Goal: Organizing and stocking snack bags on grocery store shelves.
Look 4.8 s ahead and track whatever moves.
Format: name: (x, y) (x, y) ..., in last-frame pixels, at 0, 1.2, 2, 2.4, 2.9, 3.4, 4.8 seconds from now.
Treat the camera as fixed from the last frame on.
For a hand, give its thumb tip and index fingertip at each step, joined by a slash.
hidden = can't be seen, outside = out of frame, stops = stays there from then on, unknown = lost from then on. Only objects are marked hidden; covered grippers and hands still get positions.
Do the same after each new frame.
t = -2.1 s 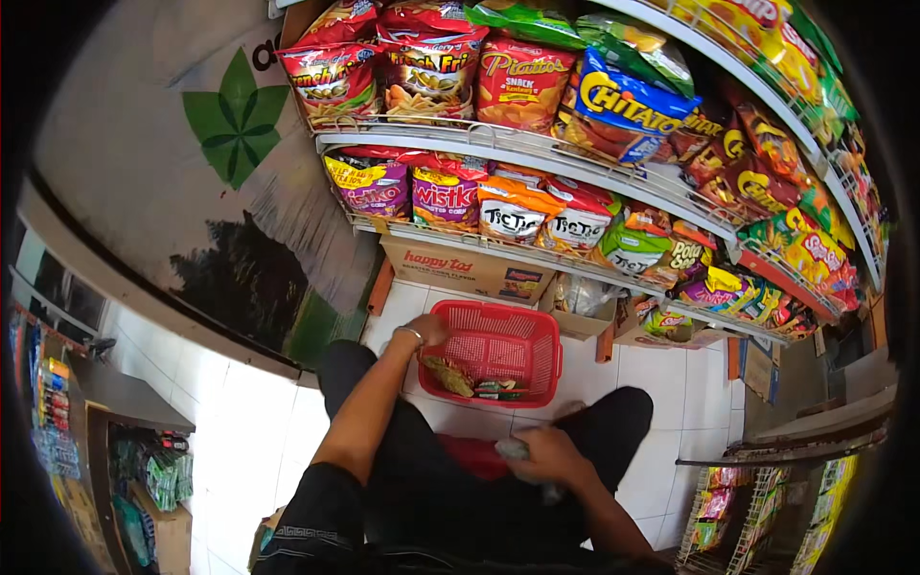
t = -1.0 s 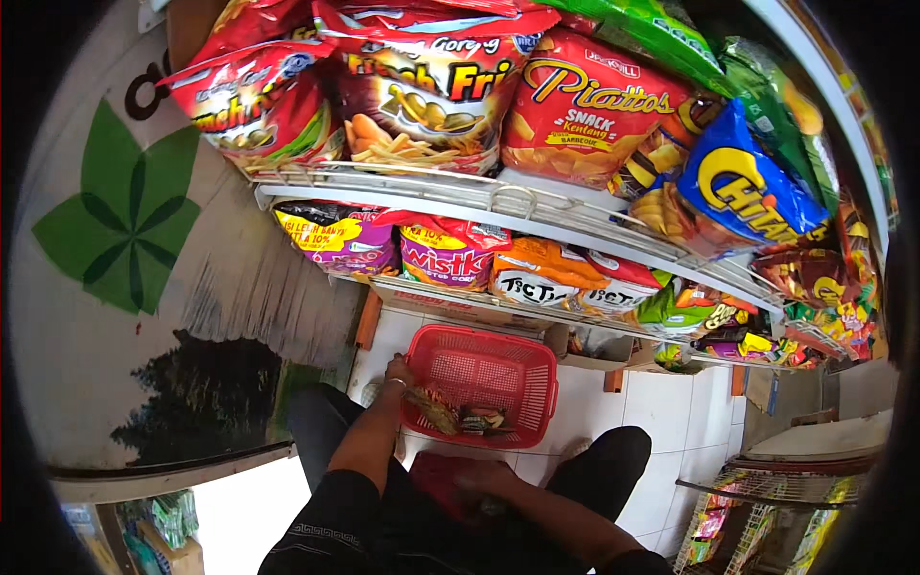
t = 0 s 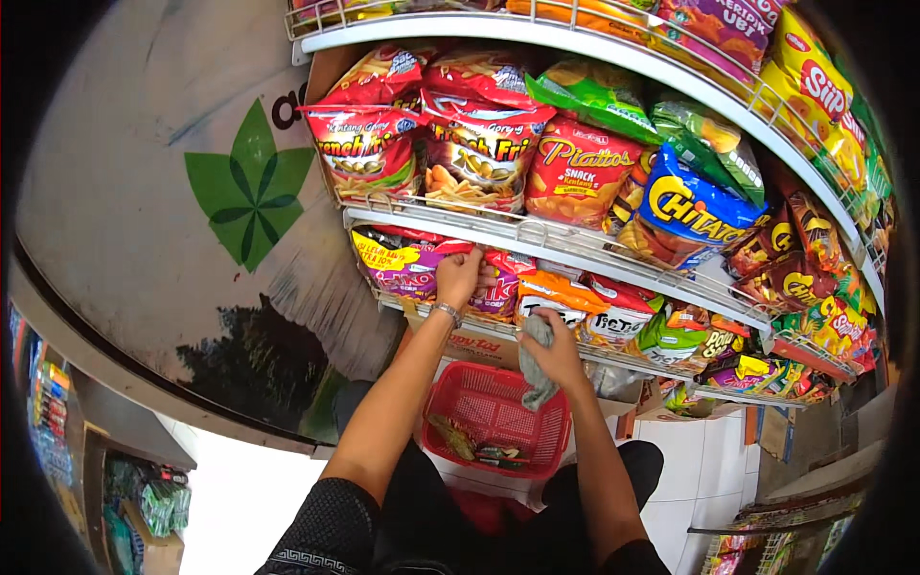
grey checked cloth: (538, 362) (559, 349) (564, 399) (566, 433) (569, 427) (531, 450) (473, 355)
red French Fries snack bag: (496, 262) (478, 296) (483, 345) (492, 354) (513, 392) (500, 409) (455, 398)
left hand: (480, 247)/(485, 264) (470, 344)/(474, 326) (473, 341)/(465, 310) (481, 349)/(474, 320) (496, 408)/(505, 374) (455, 427)/(453, 409) (418, 300)/(416, 261)
right hand: (520, 337)/(535, 315) (553, 295)/(532, 298) (527, 379)/(527, 346) (568, 382)/(571, 373) (543, 423)/(554, 375) (516, 414)/(521, 401) (459, 316)/(462, 286)

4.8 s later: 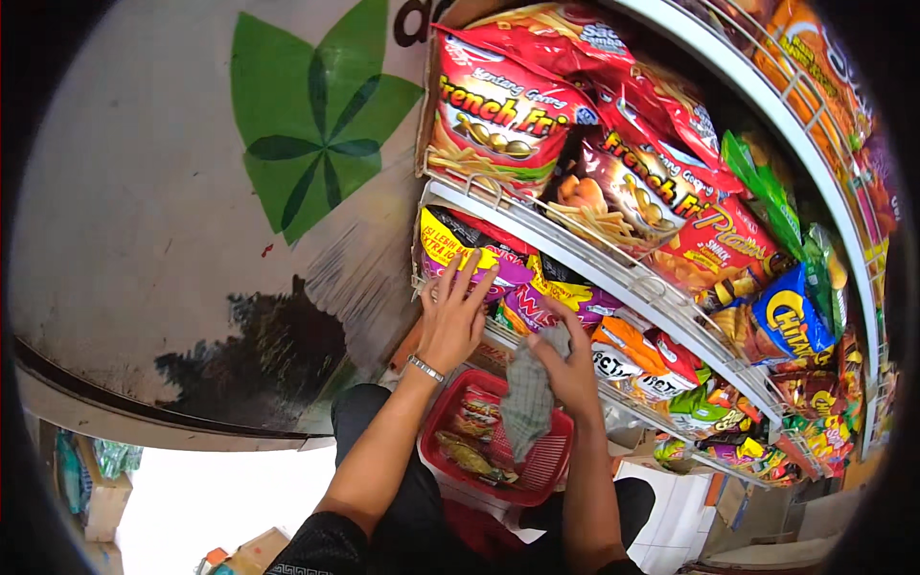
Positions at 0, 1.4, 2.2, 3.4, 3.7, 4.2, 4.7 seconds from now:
grey checked cloth: (529, 391) (545, 368) (501, 375) (515, 378) (519, 384) (594, 450) (614, 479)
red French Fries snack bag: (493, 233) (507, 250) (496, 251) (465, 289) (471, 306) (555, 370) (558, 420)
left hand: (477, 310)/(491, 267) (484, 247)/(482, 249) (475, 255)/(472, 252) (418, 323)/(419, 280) (411, 344)/(415, 293) (493, 420)/(511, 353) (543, 430)/(550, 381)
right hand: (525, 345)/(534, 310) (547, 316)/(554, 282) (491, 322)/(504, 285) (505, 304)/(511, 274) (513, 312)/(516, 285) (582, 385)/(583, 353) (603, 441)/(619, 408)

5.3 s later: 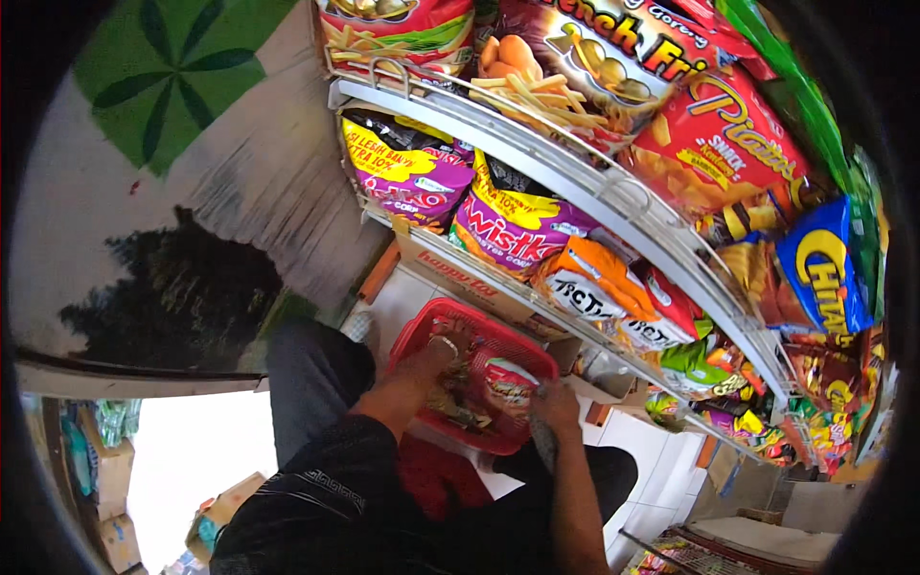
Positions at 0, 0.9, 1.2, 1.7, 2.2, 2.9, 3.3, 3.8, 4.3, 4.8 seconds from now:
grey checked cloth: (543, 433) (482, 402) (470, 404) (506, 409) (531, 450) (496, 375) (484, 364) (424, 241) (421, 256) (490, 360)
red French Fries snack bag: (509, 385) (457, 345) (437, 344) (448, 340) (456, 337) (419, 347) stops
purple Twistko snack bag: (405, 170) (405, 170) (405, 170) (405, 170) (405, 170) (405, 170) (405, 170) (376, 163) (342, 182) (331, 322)
left hand: (461, 360)/(460, 328) (425, 368)/(430, 363) (438, 372)/(441, 353) (437, 363)/(441, 340) (449, 344)/(447, 327) (489, 374)/(495, 337) (437, 299)/(439, 283) (371, 219)/(378, 215) (337, 219)/(348, 214) (327, 221)/(341, 221)
right hand: (529, 395)/(536, 381) (465, 354)/(468, 338) (456, 365)/(452, 339) (480, 371)/(483, 342) (514, 410)/(519, 379) (521, 340)/(538, 330) (484, 333)/(501, 301) (419, 201)/(436, 157) (454, 233)/(454, 199) (527, 331)/(528, 301)

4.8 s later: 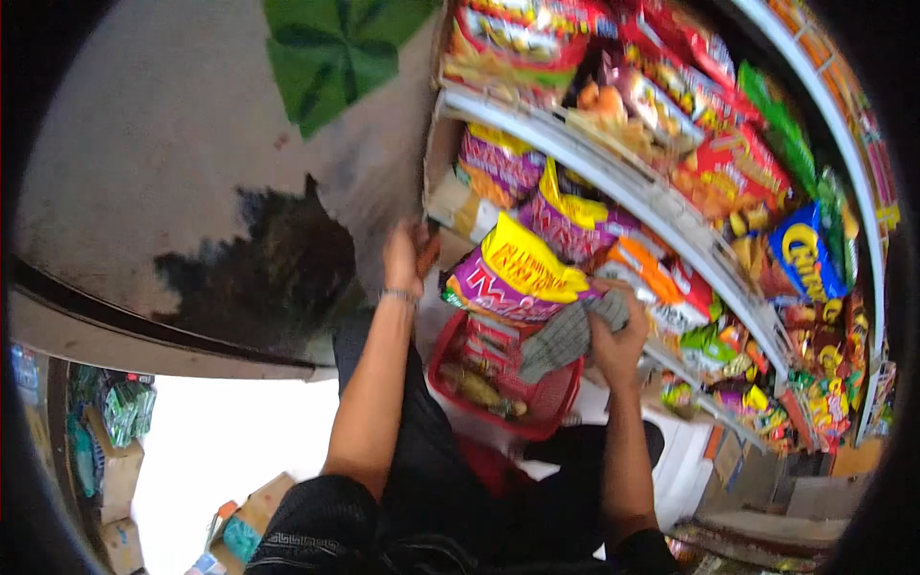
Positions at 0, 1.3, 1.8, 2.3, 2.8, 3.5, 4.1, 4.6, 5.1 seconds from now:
grey checked cloth: (566, 335) (535, 396) (530, 408) (521, 396) (546, 300) (536, 266) (539, 301) (605, 423) (589, 435)
purple Twistko snack bag: (515, 276) (538, 356) (541, 357) (528, 356) stops
purple Twistko snack bag: (569, 218) (569, 218) (569, 218) (569, 218) (547, 212) (540, 206) (556, 241) (576, 322) (559, 375)
left hand: (410, 220)/(421, 221) (507, 316)/(497, 300) (510, 320)/(500, 304) (498, 292)/(487, 284) (499, 245)/(497, 234) (498, 234)/(497, 232) (521, 290)/(500, 204) (540, 338)/(537, 274) (529, 389)/(537, 358)
right hand: (594, 312)/(597, 287) (553, 374)/(564, 360) (533, 382)/(533, 351) (532, 370)/(534, 354) (557, 244)/(581, 198) (571, 248)/(575, 230) (550, 306)/(549, 277) (610, 375)/(622, 342) (583, 387)/(586, 375)

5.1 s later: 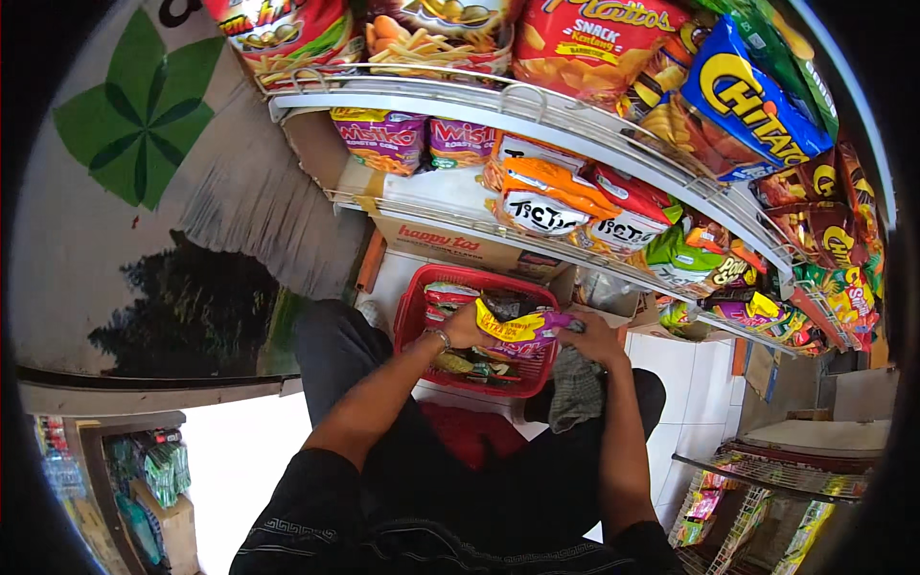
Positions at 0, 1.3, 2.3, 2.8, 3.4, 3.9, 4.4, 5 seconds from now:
grey checked cloth: (574, 385) (522, 401) (406, 202) (410, 202) (444, 263) (540, 342) (543, 400) (610, 390)
purple Twistko snack bag: (517, 328) (521, 330) (489, 347) stops
purple Twistko snack bag: (379, 139) (379, 139) (381, 134) (396, 137) (406, 174) (419, 233) (464, 254) (493, 316)
left hand: (499, 348)/(502, 314) (480, 341)/(481, 327) (385, 227)/(382, 222) (375, 225)/(374, 214) (349, 205)/(348, 201) (403, 242)/(411, 201) (435, 241)/(447, 230) (447, 347)/(463, 276)
right hand: (553, 335)/(558, 320) (496, 358)/(491, 325) (399, 147)/(438, 126) (418, 151)/(435, 152) (463, 179)/(480, 169) (511, 229)/(505, 231) (513, 324)/(518, 294) (579, 327)/(571, 313)

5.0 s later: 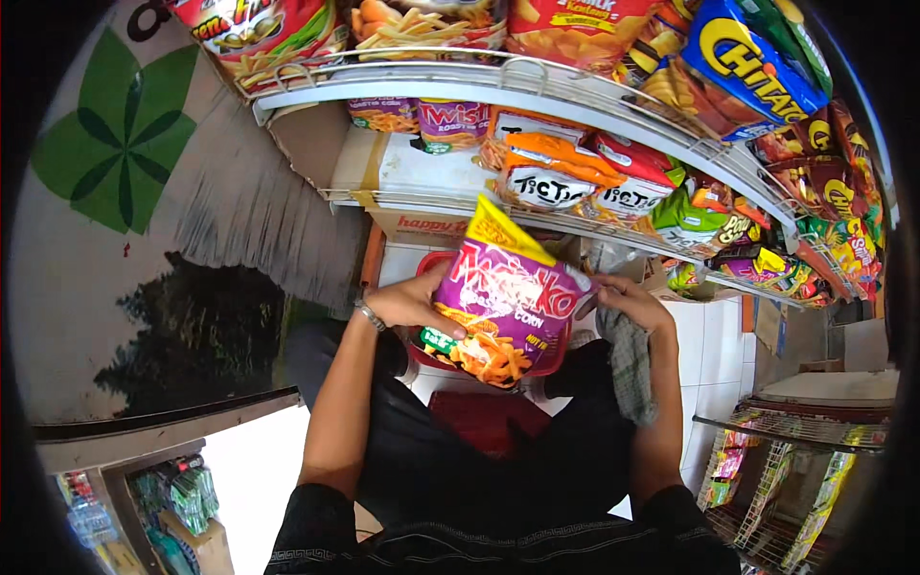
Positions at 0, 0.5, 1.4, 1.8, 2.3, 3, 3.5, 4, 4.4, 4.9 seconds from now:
grey checked cloth: (628, 359) (594, 369) (568, 387) (579, 374) (574, 372) (459, 214) (479, 202) (468, 248) (536, 389) (595, 390)
purple Twistko snack bag: (505, 299) (513, 315) (540, 318) (535, 323) (535, 321) (535, 325) (535, 325) (535, 325) hidden hidden
purple Twistko snack bag: (382, 115) (382, 115) (382, 115) (396, 128) (378, 122) (383, 121) (398, 132) (371, 174) (478, 270) (530, 288)
left hand: (462, 336)/(468, 263) (502, 331)/(493, 309) (398, 147)/(384, 143) (384, 117)/(369, 104) (381, 120)/(352, 107) (371, 134)/(339, 116) (359, 155)/(335, 147) (338, 197)/(312, 179) (447, 283)/(413, 250) (508, 296)/(488, 267)
right hand: (591, 300)/(580, 287) (559, 315)/(568, 295) (526, 346)/(536, 312) (539, 345)/(545, 321) (545, 355)/(547, 325) (436, 155)/(443, 117) (453, 145)/(467, 117) (469, 178)/(459, 167) (503, 334)/(509, 284) (561, 321)/(555, 301)

